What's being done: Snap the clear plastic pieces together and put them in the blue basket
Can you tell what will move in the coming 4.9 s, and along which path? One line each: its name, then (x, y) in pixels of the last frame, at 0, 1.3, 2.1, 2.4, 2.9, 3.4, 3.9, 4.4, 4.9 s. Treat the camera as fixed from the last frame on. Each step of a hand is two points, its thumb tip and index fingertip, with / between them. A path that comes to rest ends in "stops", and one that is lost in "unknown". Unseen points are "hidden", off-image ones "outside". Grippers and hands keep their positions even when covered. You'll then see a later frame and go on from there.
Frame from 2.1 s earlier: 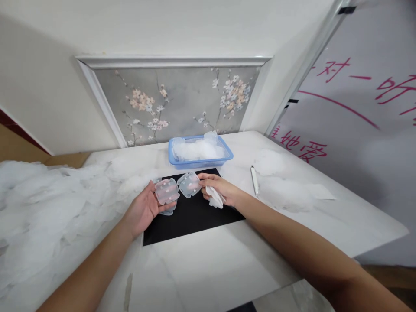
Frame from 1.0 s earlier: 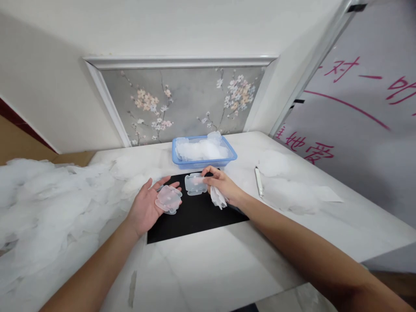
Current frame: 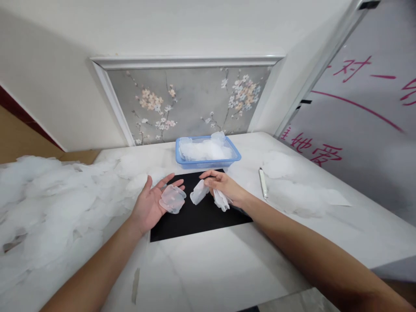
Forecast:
clear plastic piece: hidden (152, 211) (173, 197) (174, 195) (174, 196) (175, 195) (177, 197) (176, 197) (173, 201)
clear plastic piece: hidden (170, 206) (194, 189) (196, 189) (191, 191) (198, 189) (198, 187) (200, 189) (186, 203)
left hand: (152, 173)/(174, 174) (159, 207)/(160, 196) (169, 187)/(172, 181) (161, 204)/(176, 182) (171, 204)/(176, 180) (175, 198)/(178, 190) (173, 185)/(179, 185) (169, 184)/(177, 185) (169, 186)/(183, 187)
right hand: (204, 182)/(202, 178) (169, 182)/(172, 184) (198, 188)/(195, 175) (209, 195)/(196, 181) (198, 193)/(200, 192) (206, 170)/(199, 176) (206, 169)/(198, 175) (202, 184)/(204, 183) (185, 195)/(192, 193)

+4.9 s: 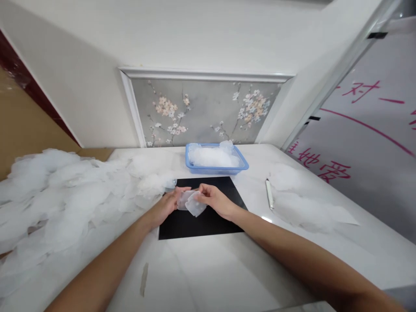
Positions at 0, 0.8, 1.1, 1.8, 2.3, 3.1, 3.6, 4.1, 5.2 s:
clear plastic piece: (196, 204) (210, 199) (193, 200) (225, 207) (222, 204) (229, 202) (232, 204) (231, 203) (210, 213)
clear plastic piece: hidden (168, 186) (170, 189) (174, 195) (183, 196) (185, 196) (188, 194) (187, 201) (187, 204)
clear plastic piece: hidden hidden hidden (198, 194) (203, 189) (208, 191) (207, 187) (208, 189) (198, 206)
left hand: (181, 186)/(192, 189) (167, 182)/(170, 177) (178, 202)/(182, 199) (169, 203)/(173, 203) (179, 189)/(181, 188) (179, 201)/(185, 185) (184, 197)/(184, 197) (182, 199)/(186, 183) (183, 208)/(189, 181)
right hand: (195, 196)/(201, 195) (190, 185)/(192, 188) (177, 187)/(171, 181) (207, 201)/(203, 188) (209, 188)/(209, 188) (212, 189)/(212, 189) (212, 187)/(212, 191) (216, 190)/(209, 179) (190, 196)/(197, 196)

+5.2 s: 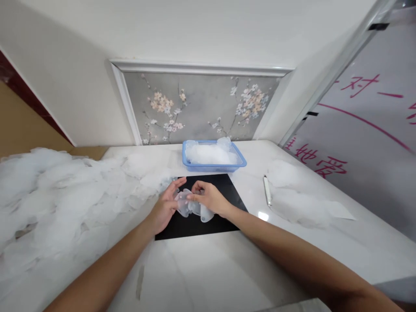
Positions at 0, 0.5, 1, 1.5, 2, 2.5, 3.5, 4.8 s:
clear plastic piece: (207, 212) (186, 204) (219, 203) (222, 201) (220, 206) (227, 201) (217, 207) hidden
clear plastic piece: hidden (167, 194) (198, 190) (200, 187) (201, 182) (200, 187) (193, 197) hidden
left hand: (179, 207)/(186, 179) (151, 185)/(151, 175) (180, 198)/(180, 183) (180, 193)/(179, 178) (177, 195)/(180, 183) (176, 183)/(171, 185) (165, 174)/(180, 180) (157, 185)/(160, 178)
right hand: (186, 195)/(194, 194) (169, 196)/(174, 190) (203, 190)/(204, 187) (207, 190)/(206, 184) (210, 190)/(200, 182) (207, 181)/(205, 183) (194, 186)/(199, 192) (184, 183)/(177, 183)

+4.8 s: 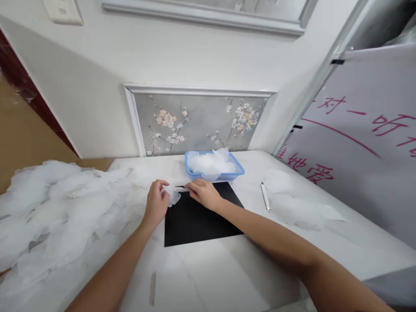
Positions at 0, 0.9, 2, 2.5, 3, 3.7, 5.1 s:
clear plastic piece: (172, 197) (186, 206) (187, 200) (186, 200) (190, 205) hidden hidden
clear plastic piece: (183, 188) (211, 191) (210, 197) (209, 199) (201, 202) (188, 200) (232, 207)
left hand: (166, 192)/(168, 185) (183, 192)/(187, 192) (187, 195)/(190, 196) (176, 185)/(187, 188) (182, 189)/(194, 191) (150, 183)/(152, 183) (182, 194)/(184, 193)
right hand: (190, 191)/(184, 191) (215, 189)/(214, 192) (216, 190)/(213, 186) (216, 186)/(210, 187) (202, 201)/(205, 199) (179, 187)/(176, 184) (216, 196)/(209, 189)

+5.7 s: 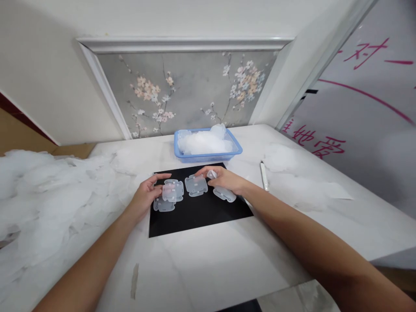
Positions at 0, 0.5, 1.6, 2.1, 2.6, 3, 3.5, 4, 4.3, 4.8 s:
clear plastic piece: (224, 194) (225, 195) (223, 188) (219, 184) (213, 197) (213, 197) (201, 215) (227, 193) (229, 193) (224, 196)
clear plastic piece: (172, 191) (173, 190) (171, 184) (175, 187) (183, 186) (194, 189) hidden hidden hidden hidden
clear plastic piece: (196, 185) (196, 185) (200, 181) (214, 174) hidden hidden hidden hidden hidden hidden
clear plastic piece: (164, 203) (164, 203) (164, 203) (164, 203) (164, 203) (164, 203) (167, 198) (196, 184) (197, 180) (200, 185)
clear plastic piece: hidden hidden hidden hidden hidden (149, 181) (145, 182) (170, 186) (175, 188) (173, 187)
left hand: (167, 189)/(171, 176) (170, 192)/(173, 174) (167, 180)/(163, 182) (169, 191)/(172, 176) (166, 185)/(173, 176) (147, 190)/(149, 184) (142, 175)/(140, 177) (164, 179)/(172, 179) (168, 186)/(176, 179) (166, 181)/(173, 183)
right hand: (211, 186)/(197, 177) (211, 188)/(196, 179) (201, 176)/(200, 173) (204, 162)/(210, 175) (189, 184)/(202, 180) (192, 176)/(205, 182) (176, 199)/(173, 199) (203, 178)/(204, 180) (203, 174)/(205, 177) (201, 183)/(200, 171)

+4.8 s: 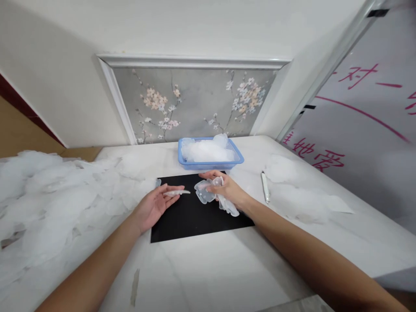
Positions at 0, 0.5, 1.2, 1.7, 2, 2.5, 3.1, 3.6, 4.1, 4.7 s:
clear plastic piece: (227, 204) (227, 204) (215, 170) hidden hidden hidden hidden hidden hidden hidden
clear plastic piece: (205, 192) (206, 191) (191, 162) hidden hidden hidden hidden hidden hidden hidden
clear plastic piece: (177, 192) (176, 209) hidden hidden hidden hidden hidden hidden hidden hidden
clear plastic piece: hidden hidden hidden hidden hidden hidden (199, 185) (220, 178) (209, 192) (208, 194)
clear plastic piece: hidden hidden hidden hidden hidden hidden (179, 188) (225, 178) stops
left hand: (171, 186)/(178, 188) (172, 185)/(178, 183) (158, 182)/(161, 174) (145, 192)/(149, 184) (150, 192)/(146, 182) (91, 201)/(93, 196) (161, 203)/(168, 183) (182, 203)/(189, 198) (197, 196)/(198, 188) (190, 222)/(195, 212)
right hand: (205, 190)/(204, 178) (205, 186)/(204, 177) (187, 156)/(189, 151) (202, 147)/(201, 145) (165, 151)/(164, 149) (115, 176)/(115, 171) (196, 193)/(191, 181) (217, 180)/(213, 178) (213, 184)/(206, 186) (220, 171)/(201, 187)

